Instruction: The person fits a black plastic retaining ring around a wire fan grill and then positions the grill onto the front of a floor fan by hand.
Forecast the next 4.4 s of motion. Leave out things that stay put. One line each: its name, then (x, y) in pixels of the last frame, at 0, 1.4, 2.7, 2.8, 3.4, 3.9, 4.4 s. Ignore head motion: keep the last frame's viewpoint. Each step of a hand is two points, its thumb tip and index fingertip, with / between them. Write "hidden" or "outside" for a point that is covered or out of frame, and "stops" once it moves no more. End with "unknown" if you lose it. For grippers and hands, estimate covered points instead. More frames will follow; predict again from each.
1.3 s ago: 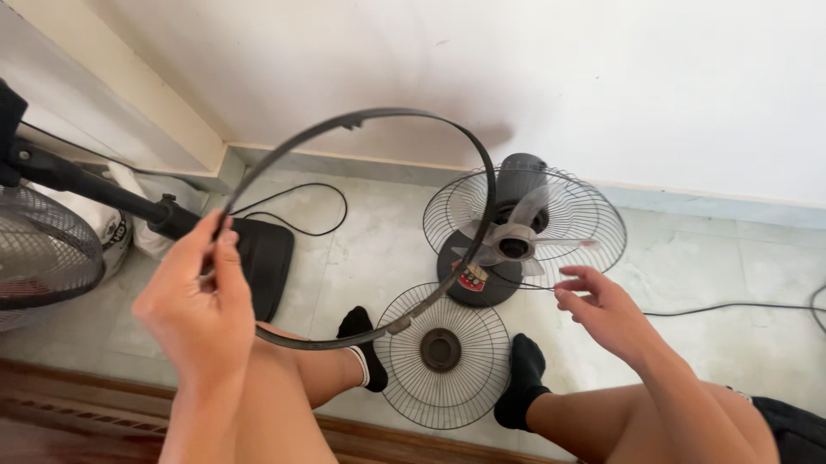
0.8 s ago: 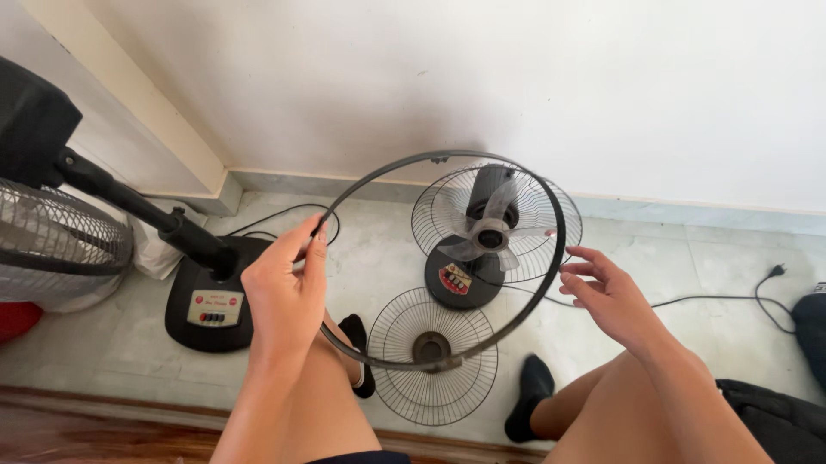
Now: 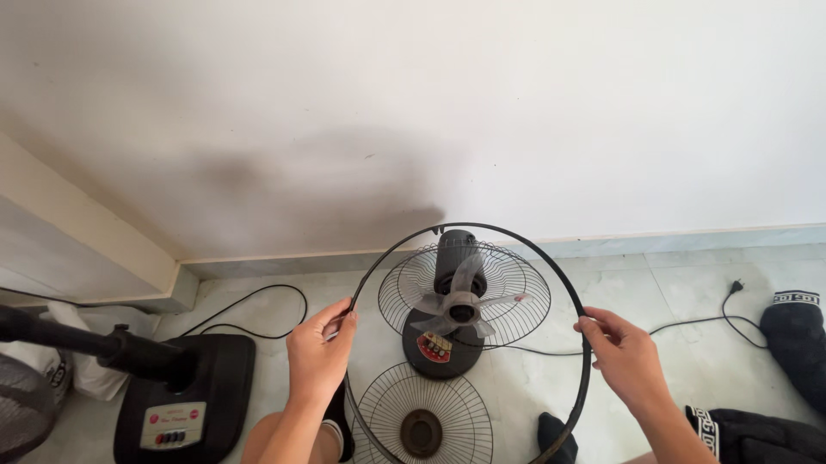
black plastic retaining ring: (467, 351) (461, 337) (459, 308) (459, 306) (469, 310) (478, 312) (476, 307)
left hand: (353, 314)/(349, 298) (370, 299)/(372, 282) (377, 306)/(376, 287) (374, 305)/(374, 286) (365, 309)/(364, 297) stops
right hand: (585, 322)/(584, 312) (566, 344)/(572, 331) (545, 324)/(548, 314) (537, 327)/(542, 308) (513, 354)/(518, 345) (501, 359)/(505, 356) (499, 355)/(500, 352)

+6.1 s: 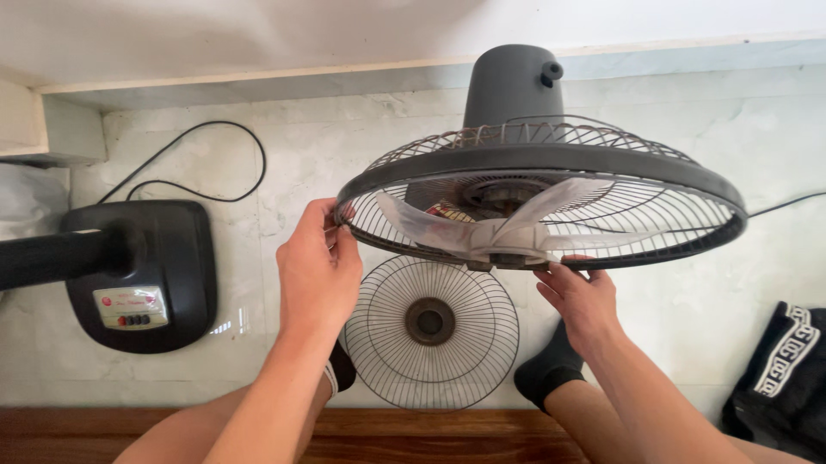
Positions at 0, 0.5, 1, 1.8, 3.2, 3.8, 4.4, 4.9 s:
black plastic retaining ring: (541, 209) (527, 207) (526, 213) (513, 228) (525, 232) (515, 230) (515, 239) (512, 245)
left hand: (345, 229)/(346, 209) (344, 229)/(343, 215) (346, 229)/(339, 217) (344, 217)/(333, 202) (392, 206)/(372, 175) (488, 209)/(475, 171) (512, 210)/(517, 180) (500, 217)/(508, 187)
right hand: (557, 266)/(563, 260) (610, 260)/(623, 246) (619, 265)/(622, 258) (668, 226)/(702, 215) (640, 211)/(668, 184) (585, 214)/(587, 175) (595, 209)/(584, 189) (578, 232)/(581, 207)

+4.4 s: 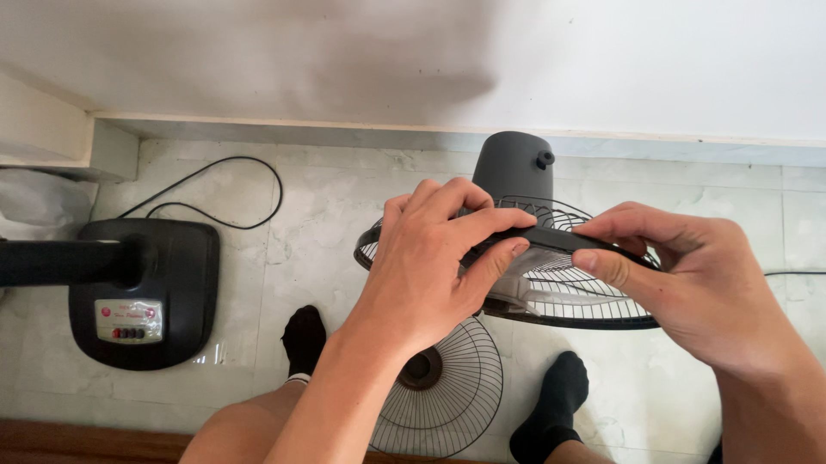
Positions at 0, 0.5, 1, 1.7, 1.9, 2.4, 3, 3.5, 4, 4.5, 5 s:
black plastic retaining ring: (519, 276) (515, 281) (521, 281) (518, 279) (520, 274) (523, 281) (537, 283) (546, 279) (547, 281) (547, 276) (540, 271)
left hand: (519, 251)/(524, 228) (509, 256)/(517, 233) (537, 256)/(549, 234) (535, 249)/(546, 228) (531, 245)/(541, 222) (482, 240)/(493, 212) (481, 257)/(488, 224) (467, 256)/(464, 224) (425, 227)/(445, 223) (449, 265)/(434, 231) (426, 233)/(425, 234)
right hand: (584, 257)/(576, 241) (570, 276)/(573, 256) (583, 290)/(597, 262) (589, 265)/(586, 248) (587, 261)/(584, 243) (598, 277)/(591, 235) (612, 248)/(602, 237) (608, 270)/(618, 254) (608, 279)/(621, 255) (608, 264)/(621, 243) (599, 278)/(614, 260)

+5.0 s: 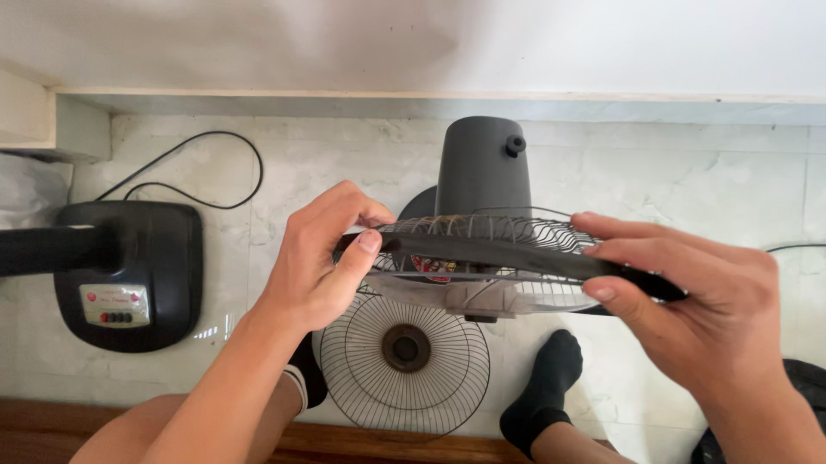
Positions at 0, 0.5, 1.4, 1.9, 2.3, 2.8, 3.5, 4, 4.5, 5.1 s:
black plastic retaining ring: (511, 272) (517, 270) (514, 296) (514, 295) (517, 296) (504, 299) (522, 267) (533, 273) (533, 267) (537, 263)
left hand: (380, 231)/(385, 229) (422, 249)/(410, 224) (441, 307)/(449, 251) (422, 293)/(447, 253) (395, 283)/(423, 255) (380, 273)/(408, 247) (381, 260)/(408, 232) (387, 263)/(414, 233) (390, 250)/(413, 219) (391, 240)/(414, 213)
right hand: (579, 280)/(597, 258) (587, 262)/(614, 238) (583, 311)/(606, 270) (565, 299)/(592, 272) (634, 297)/(641, 259) (569, 306)/(566, 308) (463, 299)/(475, 282) (460, 293)/(468, 287) stops

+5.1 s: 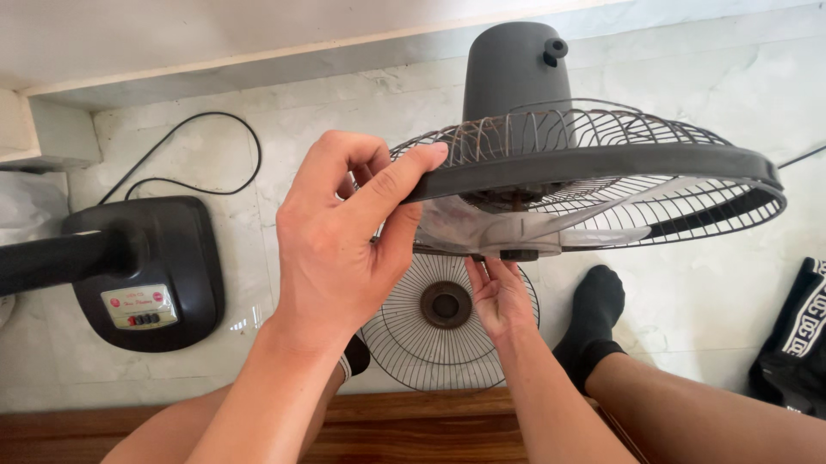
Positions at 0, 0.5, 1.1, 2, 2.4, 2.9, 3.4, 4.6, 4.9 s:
black plastic retaining ring: (576, 200) (574, 204) (569, 202) (515, 230) (507, 242) (517, 248) (534, 264) (522, 284) (518, 281)
left hand: (410, 190)/(434, 148) (411, 196)/(432, 149) (407, 189)/(426, 149) (371, 205)/(393, 166) (355, 205)/(372, 167) (361, 202)/(379, 167) (386, 215)/(401, 180) (584, 225)/(585, 226) (584, 222)/(589, 222)
right hand: (493, 254)/(495, 244) (488, 249)/(497, 246) (488, 252)/(501, 249) (687, 265)/(672, 240) (656, 285)/(651, 276) (657, 299)/(674, 271) (684, 270)/(719, 222) (680, 289)/(693, 272) (704, 308)/(725, 232)

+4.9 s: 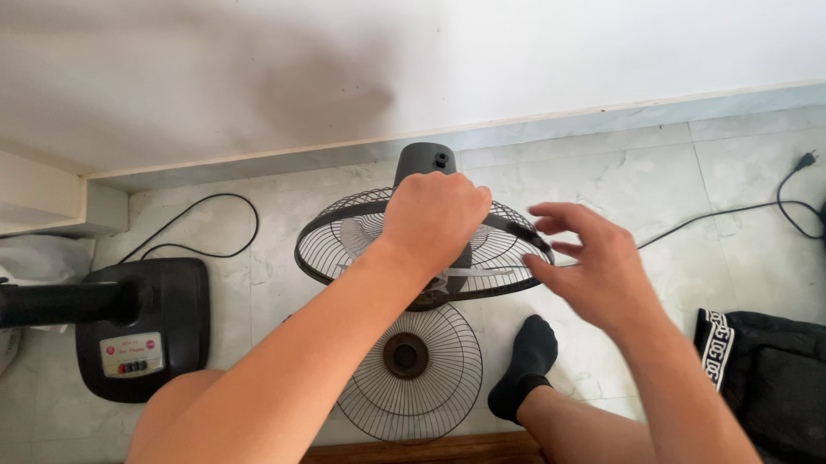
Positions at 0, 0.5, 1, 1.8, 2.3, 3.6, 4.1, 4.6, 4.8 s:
black plastic retaining ring: (425, 250) (428, 248) (438, 241) (445, 244) (442, 242) (476, 243) (468, 240) (475, 250) (474, 251)
left hand: (461, 212)/(463, 212) (468, 209)/(474, 214) (490, 211)/(511, 190) (510, 323)/(506, 254) (516, 318)/(511, 253) (440, 314)/(456, 281) (438, 316)/(452, 278) (428, 320)/(441, 283) (433, 316)/(439, 288)
right hand: (530, 257)/(535, 212) (549, 273)/(558, 256) (544, 279)/(555, 255) (531, 291)/(532, 267) (532, 292)/(528, 277) (445, 298)/(456, 274) (446, 298)/(439, 284) (435, 291)/(435, 285) (433, 290)/(436, 283)

